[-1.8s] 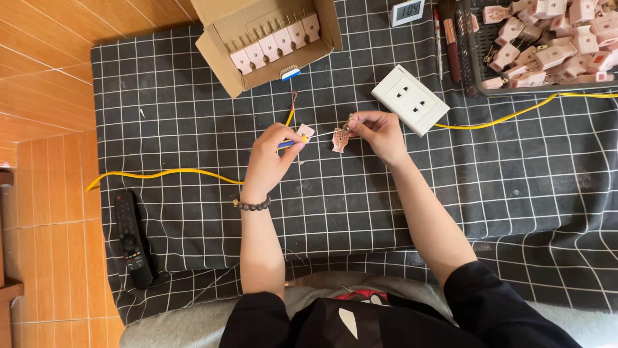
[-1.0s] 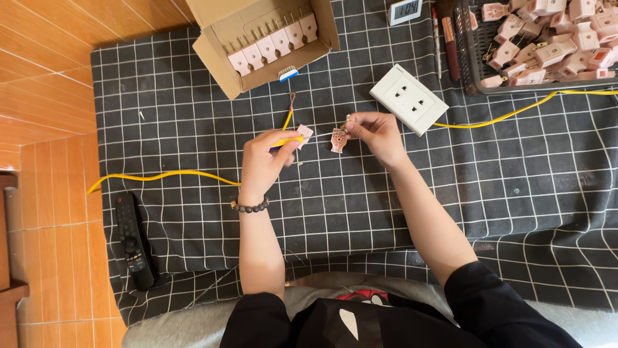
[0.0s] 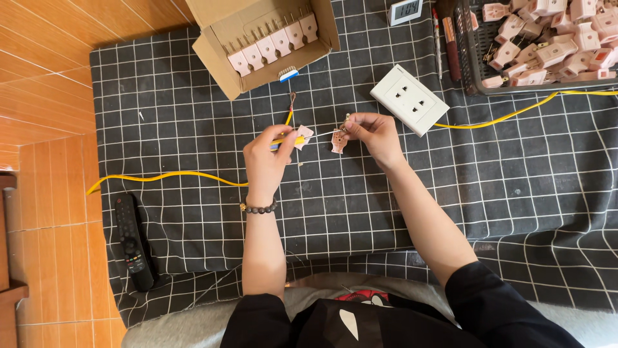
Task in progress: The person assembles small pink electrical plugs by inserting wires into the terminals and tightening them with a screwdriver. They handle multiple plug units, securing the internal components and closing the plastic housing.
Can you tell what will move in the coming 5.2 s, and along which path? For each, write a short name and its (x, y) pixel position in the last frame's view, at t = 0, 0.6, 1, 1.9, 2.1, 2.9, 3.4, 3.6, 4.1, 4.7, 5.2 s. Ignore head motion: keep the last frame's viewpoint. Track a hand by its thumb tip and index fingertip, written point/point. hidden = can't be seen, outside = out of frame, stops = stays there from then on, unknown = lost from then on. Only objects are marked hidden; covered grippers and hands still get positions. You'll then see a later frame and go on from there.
yellow and blue screwdriver: (298, 139) (282, 146) hidden hidden hidden hidden (311, 145) (314, 145) (314, 146) (274, 142) (284, 139)
metal plug pin: (344, 126) (339, 131) (332, 138) hidden hidden hidden hidden hidden hidden hidden hidden
metal plug pin: hidden hidden hidden (330, 134) (331, 135) (334, 135) (333, 133) (335, 133) (336, 132) (348, 122) (346, 124)
left hand: (295, 133)/(291, 130) (289, 136)/(296, 133) (326, 141)/(330, 136) (325, 138)/(325, 134) (326, 139)/(326, 135) (327, 141)/(331, 136) (326, 138)/(328, 133) (328, 138)/(330, 135) (328, 137)/(330, 134) (286, 137)/(285, 130) (279, 135)/(271, 134)
right hand: (343, 122)/(344, 123) (341, 126)/(337, 125) (336, 134)/(333, 131) (330, 138)/(333, 130) (331, 139)/(333, 131) (334, 138)/(335, 134) (333, 136)/(335, 131) (335, 134)/(335, 131) (335, 133)/(336, 131) (356, 118)/(353, 120) (353, 119)/(353, 120)

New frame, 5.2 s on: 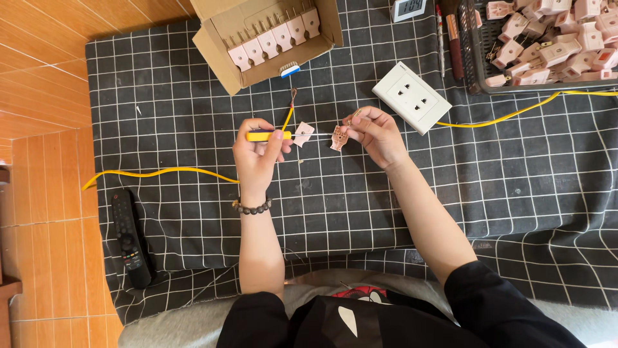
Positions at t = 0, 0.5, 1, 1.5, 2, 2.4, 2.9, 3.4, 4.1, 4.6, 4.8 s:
yellow and blue screwdriver: (286, 135) (292, 136) (295, 135) (299, 136) (298, 139) (298, 137) (297, 140) (299, 136) stops
left hand: (280, 131)/(273, 130) (290, 136)/(279, 131) (291, 134)/(284, 131) (296, 134)/(293, 133) (289, 131)/(287, 123) (297, 136)/(297, 125) (287, 131)/(287, 117) (295, 137)/(298, 117) (298, 134)/(298, 118) (294, 134)/(298, 119) (298, 137)/(306, 125)
right hand: (355, 116)/(355, 117) (349, 124)/(351, 121) (344, 127)/(350, 123) (347, 127)/(351, 121) (345, 129)/(349, 123) (346, 128)/(350, 123) (343, 131)/(347, 125) (346, 126)/(349, 122) stops

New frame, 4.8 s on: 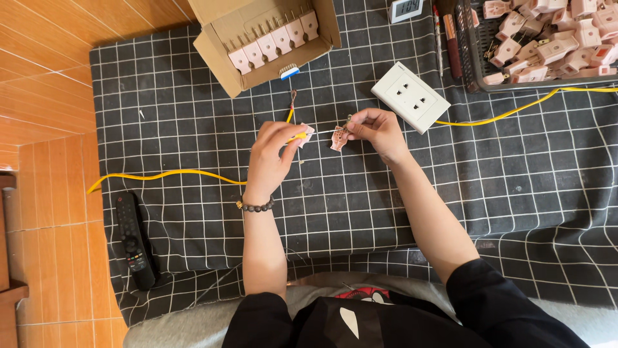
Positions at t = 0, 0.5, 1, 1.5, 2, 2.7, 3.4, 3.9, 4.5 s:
yellow and blue screwdriver: (300, 136) (304, 138) (267, 120) (264, 127) stops
pink plug base half: (339, 138) (339, 138) (339, 138) (339, 138) (339, 138) (336, 139) (332, 137) (333, 143) (365, 118)
metal plug pin: hidden hidden hidden hidden (334, 146) (321, 128) (329, 133) (327, 134) (359, 111)
left hand: (299, 139)/(306, 126) (304, 140)/(310, 132) (269, 123)/(261, 111) (295, 125)/(301, 113) (330, 145)/(337, 139) (310, 130)/(315, 126) (318, 134)/(323, 132) (319, 137)/(329, 137) (324, 135)/(330, 130)
right hand: (345, 125)/(347, 122) (349, 123)/(351, 120) (363, 107)/(365, 103) (343, 130)/(344, 119) (336, 146)/(331, 133) (334, 154)/(333, 126) (331, 143)/(326, 130) (328, 140)/(324, 139) (361, 110)/(361, 113)

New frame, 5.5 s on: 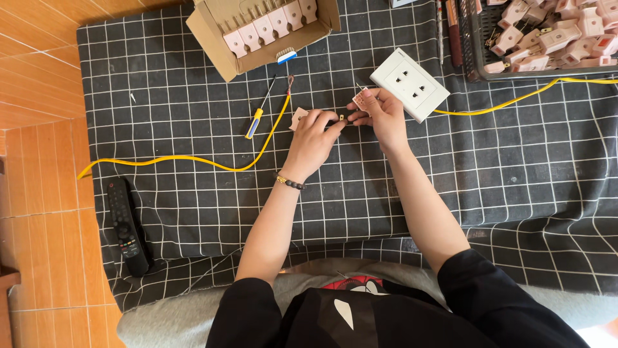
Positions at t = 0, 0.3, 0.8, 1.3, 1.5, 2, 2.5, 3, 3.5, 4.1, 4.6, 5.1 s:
pink plug base half: (364, 101) (362, 101) (360, 101) (344, 116) (344, 117) (346, 118) (346, 120) (347, 120) (346, 121) (381, 94) (353, 107) (357, 102)
pink plug cover half: (298, 118) (298, 118) (298, 118) (298, 118) (298, 118) (298, 118) (298, 118) (298, 118) (298, 118) (298, 118) (301, 115) (312, 124)
metal plug pin: (359, 87) (358, 88) (355, 90) (333, 107) (332, 110) (334, 110) (331, 112) (331, 114) (331, 115) (374, 80) (344, 98) (355, 86)
metal plug pin: (342, 118) (338, 133) (332, 117) (336, 122) (337, 122) (335, 123) (335, 125) (336, 121) (335, 122) (368, 84) (340, 103) (347, 89)
left hand: (337, 130)/(343, 125) (344, 137)/(336, 130) (326, 121)/(328, 119) (327, 121)/(334, 120) (327, 122)/(335, 121) (327, 123)/(334, 119) (327, 122)/(333, 122) (328, 123)/(335, 122) (327, 122)/(333, 123) (326, 120)/(331, 115) (297, 118)/(296, 107) (316, 139)/(318, 115)
right hand: (366, 90)/(358, 96) (366, 91)/(358, 97) (364, 91)/(352, 95) (335, 132)/(332, 111) (333, 136)/(330, 112) (337, 119)/(330, 111) (334, 137)/(329, 112) (334, 130)/(328, 114) (333, 130)/(328, 117) (369, 90)/(376, 81) (344, 106)/(344, 100) (367, 93)/(349, 90)

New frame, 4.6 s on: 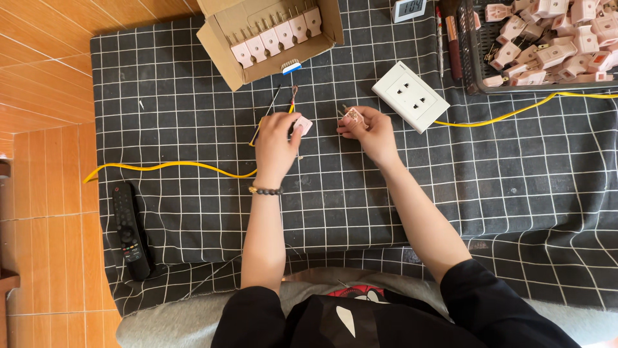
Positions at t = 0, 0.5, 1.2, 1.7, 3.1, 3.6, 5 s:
pink plug base half: (354, 118) (358, 113) (334, 128) (346, 116) (365, 105) (363, 105) (337, 125)
pink plug cover half: (303, 125) (315, 133) (330, 126) (345, 113) (364, 103) (363, 103) (337, 123)
metal plug pin: (346, 108) (356, 97) (331, 108) (348, 103) (373, 89) (372, 89) (340, 108)
metal plug pin: (341, 113) (349, 100) (325, 108) (340, 104) (366, 87) (364, 87) (334, 108)
left hand: (299, 127)/(299, 117) (317, 148)/(320, 125) (339, 137)/(331, 116) (345, 140)/(333, 110) (351, 148)/(350, 146) (352, 148)/(355, 147) (323, 122)/(312, 123)
right hand: (345, 116)/(345, 111) (367, 104)/(350, 101) (344, 124)/(329, 113) (344, 119)/(338, 112) (362, 105)/(360, 100) (361, 105)/(359, 101) (334, 126)/(333, 116)

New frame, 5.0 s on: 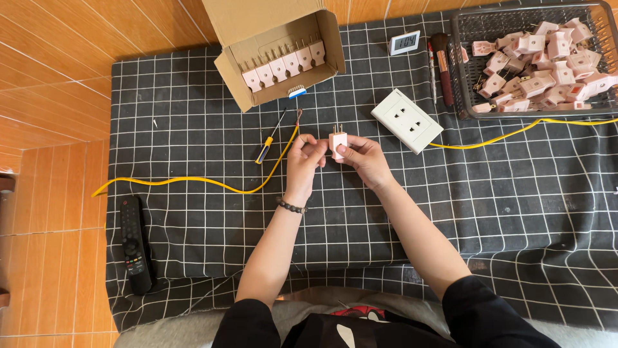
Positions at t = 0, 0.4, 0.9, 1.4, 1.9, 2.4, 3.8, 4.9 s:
yellow and blue screwdriver: (269, 139) (269, 139) (269, 139) (269, 139) (270, 139) (270, 138) (325, 149) (321, 146)
pink plug base half: (338, 145) (338, 144) (338, 143) (338, 145) (349, 134) (359, 125) stops
pink plug cover half: (338, 143) (338, 143) (338, 142) (338, 143) (349, 132) (358, 124) stops
metal plug pin: (341, 130) (342, 128) (341, 128) (342, 129) (356, 119) (366, 111) (359, 112) (358, 114)
metal plug pin: (335, 130) (336, 128) (335, 128) (336, 128) (351, 117) (359, 110) (353, 112) (354, 114)
left hand: (325, 142)/(314, 143) (327, 143)/(319, 144) (333, 145)/(323, 142) (332, 143)/(321, 142) (275, 136)/(273, 130) (270, 148)/(267, 132) (327, 151)/(327, 141) (316, 145)/(312, 124)
right hand: (335, 146)/(334, 137) (334, 146)/(334, 137) (333, 146)/(334, 135) (333, 149)/(333, 139) (346, 138)/(346, 133) (356, 130)/(356, 125) (350, 132)/(360, 125) (352, 134)/(362, 127)

